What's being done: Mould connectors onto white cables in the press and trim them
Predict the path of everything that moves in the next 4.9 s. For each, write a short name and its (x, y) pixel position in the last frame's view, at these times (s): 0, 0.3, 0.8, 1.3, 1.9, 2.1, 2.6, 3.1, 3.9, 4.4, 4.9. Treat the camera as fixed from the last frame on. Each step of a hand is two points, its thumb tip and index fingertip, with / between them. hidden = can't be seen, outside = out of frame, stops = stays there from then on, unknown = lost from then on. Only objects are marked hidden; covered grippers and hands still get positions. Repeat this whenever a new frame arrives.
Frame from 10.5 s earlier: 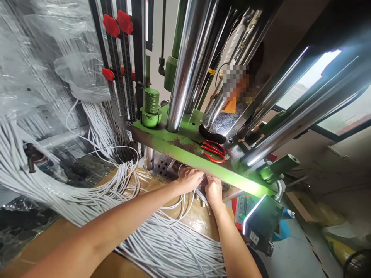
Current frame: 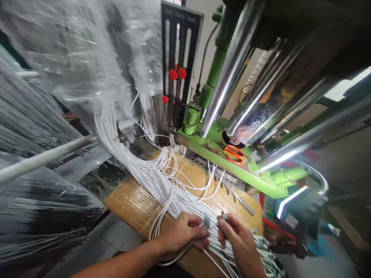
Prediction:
metal jig bar with brass pins: (238, 198) (238, 198) (234, 193) (239, 198) (232, 192) (232, 196) (222, 210) (223, 213) (224, 214) stops
small bunch of white cables: (196, 236) (203, 224) (188, 222) (203, 226) (198, 226) (199, 229) (205, 243) (210, 242) (207, 234) stops
left hand: (210, 233)/(208, 234) (214, 226)/(210, 227) (205, 215)/(199, 215) (222, 223)/(218, 221) (215, 225)/(211, 229) (214, 231)/(199, 235) (211, 242)/(219, 247) (213, 236)/(222, 240) (211, 223)/(219, 224) (210, 224)/(219, 224) (215, 218)/(218, 221)

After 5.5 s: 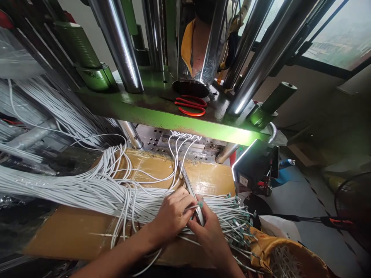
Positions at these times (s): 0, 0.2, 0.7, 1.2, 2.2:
metal jig bar with brass pins: (192, 196) (192, 197) (193, 195) (197, 195) (207, 197)
small bunch of white cables: (176, 227) (172, 220) (173, 220) (175, 222) (188, 215)
left hand: (192, 204)/(194, 208) (182, 196)/(185, 196) (176, 194)/(181, 195) (180, 187)/(179, 180) (192, 185)/(195, 186)
right hand: (189, 220)/(190, 200) (190, 221)/(193, 196) (190, 221)/(193, 197) (195, 220)/(198, 197) (207, 227)/(209, 202)

